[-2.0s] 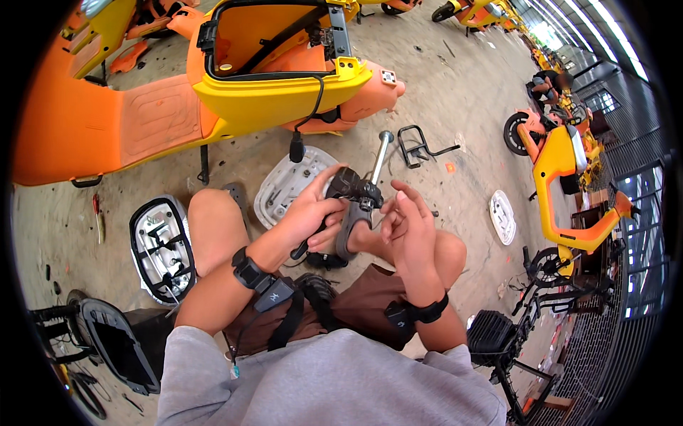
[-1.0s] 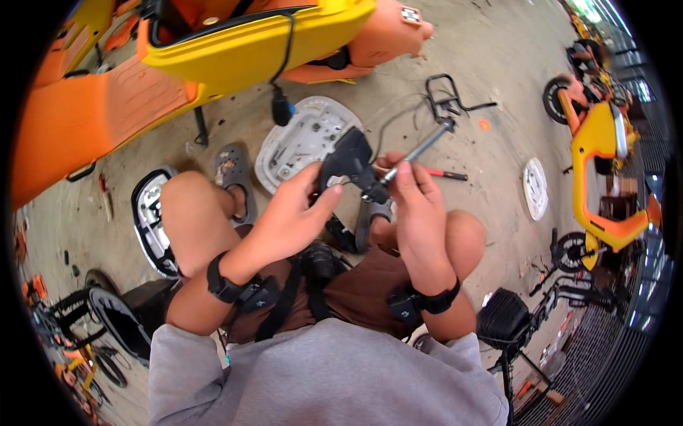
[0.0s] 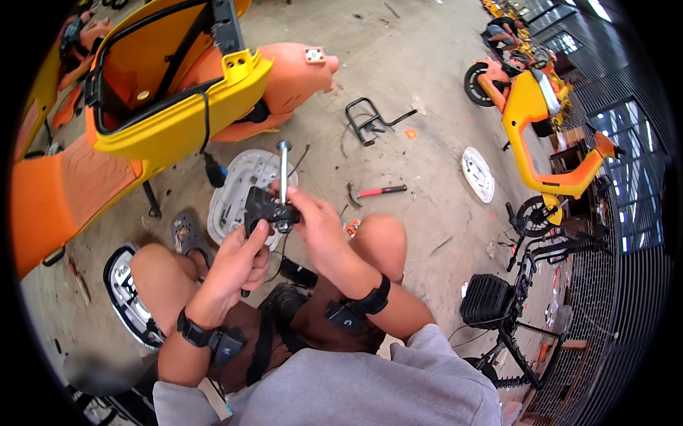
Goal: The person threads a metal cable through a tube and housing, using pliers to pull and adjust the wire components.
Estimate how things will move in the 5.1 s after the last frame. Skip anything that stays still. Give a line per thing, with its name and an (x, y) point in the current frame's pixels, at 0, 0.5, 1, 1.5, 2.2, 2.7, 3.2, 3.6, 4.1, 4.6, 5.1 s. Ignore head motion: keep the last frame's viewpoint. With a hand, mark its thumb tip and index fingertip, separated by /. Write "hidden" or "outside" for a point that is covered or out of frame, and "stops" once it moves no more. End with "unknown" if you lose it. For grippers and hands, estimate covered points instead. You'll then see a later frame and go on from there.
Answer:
black brake lever assembly with metal rod: (266, 209) (272, 206) (272, 211) (256, 200) (266, 212) (258, 213) (268, 209) (270, 206) (268, 215) (264, 225) (233, 210)
thin steel cable: hidden hidden hidden hidden hidden hidden hidden hidden (308, 178) (365, 163) (316, 140)
left hand: (265, 222)/(270, 240) (273, 230)/(270, 226) (270, 234)/(262, 229) (233, 207)/(252, 233) (267, 230)/(253, 236) (241, 214)/(260, 240) (260, 224)/(260, 236) (263, 229)/(253, 238) (257, 235)/(247, 248) (253, 242)/(248, 251) (236, 231)/(240, 246)
right hand: (295, 188)/(275, 187) (307, 192)/(289, 188) (303, 193)/(283, 196) (315, 187)/(293, 180) (307, 192)/(287, 191) (301, 193)/(283, 193) (305, 192)/(286, 191) (306, 193)/(285, 194) (341, 171)/(310, 174) (431, 156)/(418, 135) (392, 146)/(382, 141)

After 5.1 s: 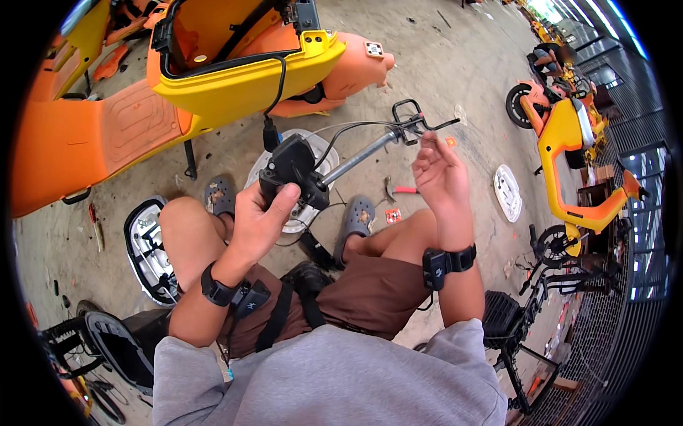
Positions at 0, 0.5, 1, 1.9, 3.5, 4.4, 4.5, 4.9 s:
black brake lever assembly with metal rod: (292, 169) (278, 167) (257, 145) (271, 150) (313, 196) (286, 187) (288, 188) (301, 187)
thin steel cable: (374, 125) (361, 120) (360, 135) (404, 157) (418, 159) hidden hidden hidden
left hand: (292, 188)/(290, 204) (281, 181)/(278, 199) (257, 153)/(261, 187) (278, 172)/(267, 190) (308, 213)/(285, 218) (281, 187)/(279, 198) (282, 186)/(282, 197) (297, 181)/(300, 196)
right hand: (442, 141)/(433, 135) (404, 132)/(397, 129) (407, 140)/(399, 136) (418, 151)/(407, 142) (428, 141)/(413, 138) (381, 154)/(374, 141) (355, 174)/(352, 156) (318, 212)/(319, 184)

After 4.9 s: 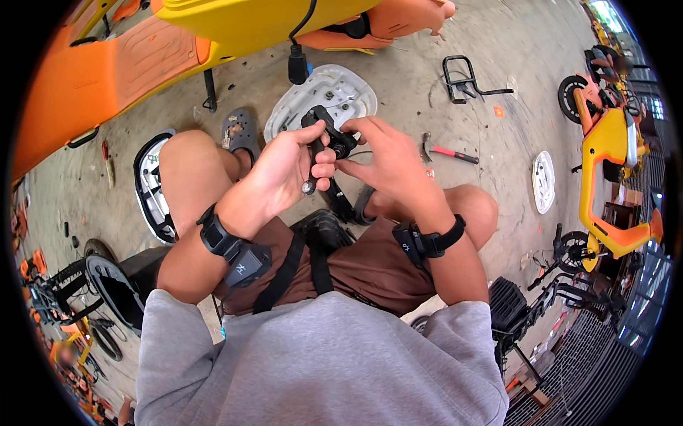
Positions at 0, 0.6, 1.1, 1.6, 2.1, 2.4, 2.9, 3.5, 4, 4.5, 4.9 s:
black brake lever assembly with metal rod: (327, 130) (329, 126) (333, 125) (330, 133) (327, 130) (346, 129) (336, 145) (338, 142) (336, 145) (332, 152) (329, 155)
left hand: (322, 122)/(323, 141) (318, 116)/(324, 138) (317, 116)/(323, 138) (323, 125)/(322, 145) (318, 116)/(330, 147) (303, 120)/(297, 138) (336, 139)/(335, 131) (333, 141)/(330, 129) (340, 153)/(337, 135) (323, 127)/(310, 165) (305, 125)/(295, 172)
right hand: (344, 163)/(349, 130) (335, 160)/(346, 133) (339, 155)/(350, 134) (339, 166)/(346, 141) (335, 161)/(342, 131) (350, 155)/(358, 128) (342, 173)/(344, 145) (340, 161)/(340, 136) (340, 152)/(335, 148) (334, 163)/(339, 156) (327, 166)/(339, 154)

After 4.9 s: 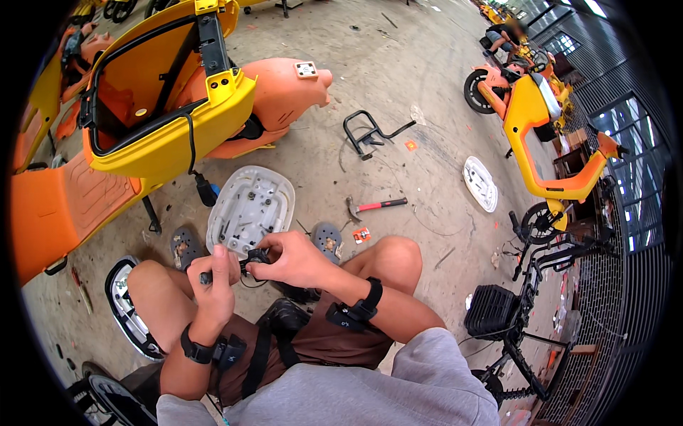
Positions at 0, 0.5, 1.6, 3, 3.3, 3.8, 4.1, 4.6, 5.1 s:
black brake lever assembly with metal rod: (250, 260) (231, 261) (225, 247) (226, 242) (223, 243) (217, 243) (216, 245) (217, 246) (224, 247)
left hand: (219, 245)/(227, 282) (168, 224)/(182, 265) (163, 218)/(169, 247) (165, 216)/(174, 240) (166, 214)/(176, 240) stops
right hand: (253, 268)/(262, 254) (272, 229)/(270, 239) (270, 243)/(269, 219) (257, 263)/(254, 254) (257, 263)/(258, 256) (257, 266)/(254, 258) (253, 265)/(254, 260) (257, 260)/(260, 259) (261, 261)/(265, 259)

